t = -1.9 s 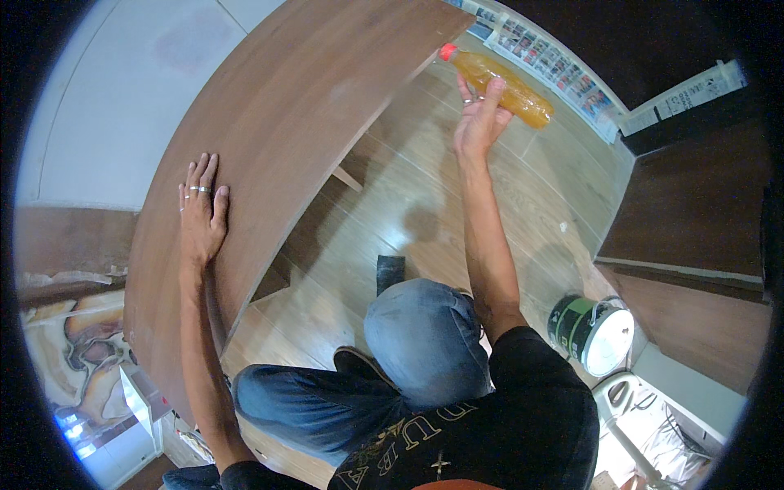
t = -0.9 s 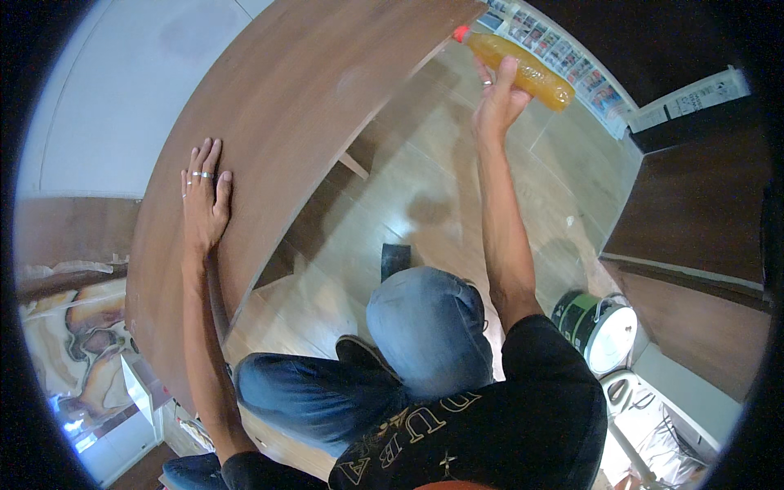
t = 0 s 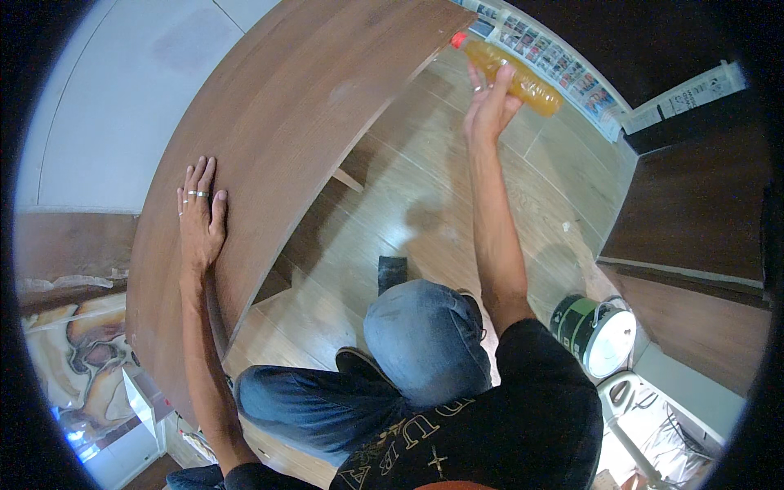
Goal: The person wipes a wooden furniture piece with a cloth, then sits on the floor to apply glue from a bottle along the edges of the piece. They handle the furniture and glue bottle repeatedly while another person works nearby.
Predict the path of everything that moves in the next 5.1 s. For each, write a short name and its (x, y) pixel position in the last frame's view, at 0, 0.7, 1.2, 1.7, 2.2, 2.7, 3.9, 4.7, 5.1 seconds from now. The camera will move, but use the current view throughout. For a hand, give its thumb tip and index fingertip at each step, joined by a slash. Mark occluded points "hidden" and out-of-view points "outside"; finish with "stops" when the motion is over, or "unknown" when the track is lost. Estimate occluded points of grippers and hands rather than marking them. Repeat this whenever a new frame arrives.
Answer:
plastic glue bottle with red cap: (510, 76) (500, 87) (498, 89) (489, 101) (488, 102) (487, 107) (484, 109) (475, 122) (467, 133)
right hand: (505, 69)/(510, 60) (480, 84)/(501, 75) (482, 83)/(500, 75) (481, 96)/(492, 85) (500, 103)/(494, 88) (477, 104)/(488, 89) (466, 110)/(478, 98) (453, 123)/(462, 112) (444, 130)/(451, 121)

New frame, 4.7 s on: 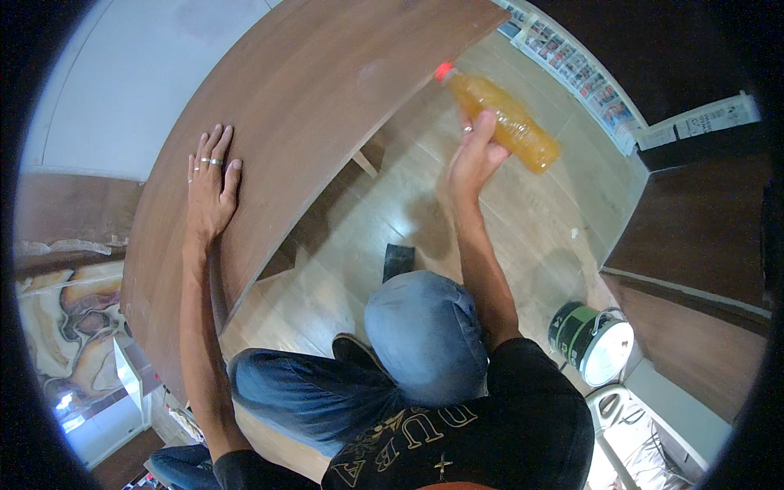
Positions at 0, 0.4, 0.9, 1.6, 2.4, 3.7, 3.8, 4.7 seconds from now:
plastic glue bottle with red cap: (501, 118) (493, 127) (476, 140) (478, 138) (566, 56) (460, 153) (460, 150) (477, 136)
right hand: (480, 116)/(489, 106) (470, 122)/(477, 114) (457, 133)/(466, 123) (461, 130)/(466, 121) (557, 45)/(567, 45) (447, 144)/(458, 132) (444, 146)/(451, 133) (459, 129)/(473, 119)

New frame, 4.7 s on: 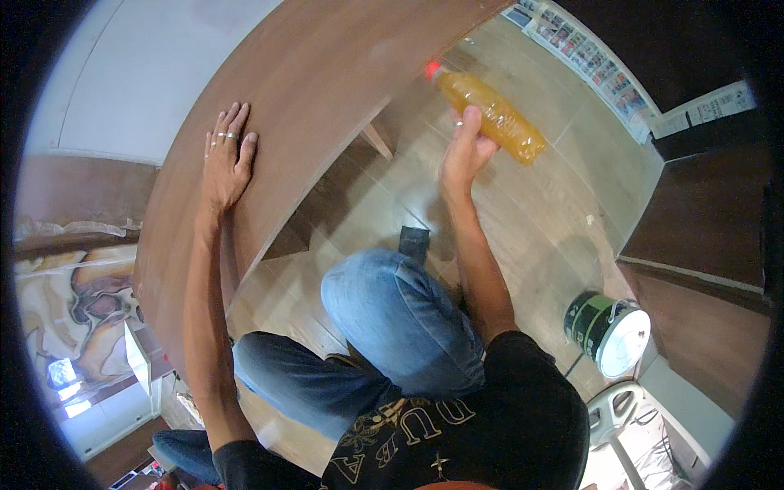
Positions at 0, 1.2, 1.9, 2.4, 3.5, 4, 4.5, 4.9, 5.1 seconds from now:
plastic glue bottle with red cap: (490, 113) (480, 126) (461, 156) (455, 149) (471, 133) (467, 133) (474, 127) (500, 107) (491, 142)
right hand: (473, 105)/(486, 97) (448, 129)/(457, 117) (427, 160)/(439, 144) (435, 148)/(440, 135) (439, 139)/(452, 125) (447, 129)/(443, 123) (455, 122)/(469, 112) (485, 105)/(501, 95) (485, 133)/(494, 124)

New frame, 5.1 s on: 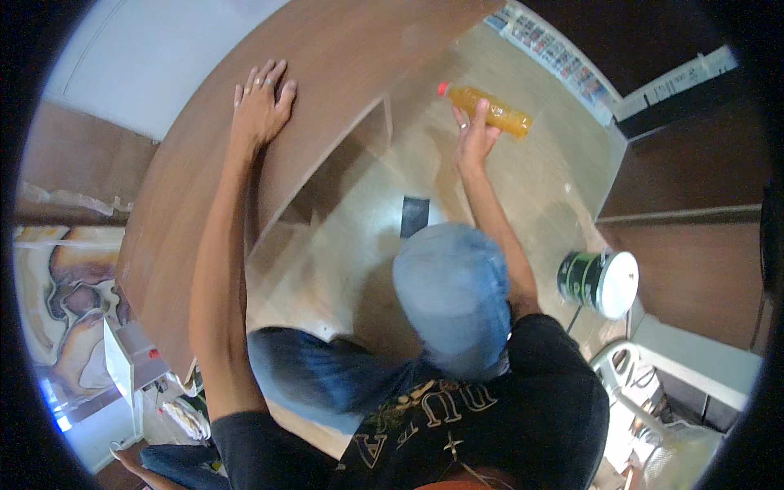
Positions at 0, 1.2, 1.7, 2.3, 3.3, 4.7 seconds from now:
plastic glue bottle with red cap: (488, 110) (583, 37) (502, 83) (460, 107) (455, 113) (446, 122)
left hand: (291, 82)/(279, 61) (300, 75)/(295, 53) (291, 82)/(286, 59) (277, 89)/(278, 68) stops
right hand: (484, 102)/(489, 98) (580, 17)/(569, 18) (511, 76)/(496, 67) (454, 99)/(464, 92) (429, 104)/(445, 98) (447, 119)/(444, 106)

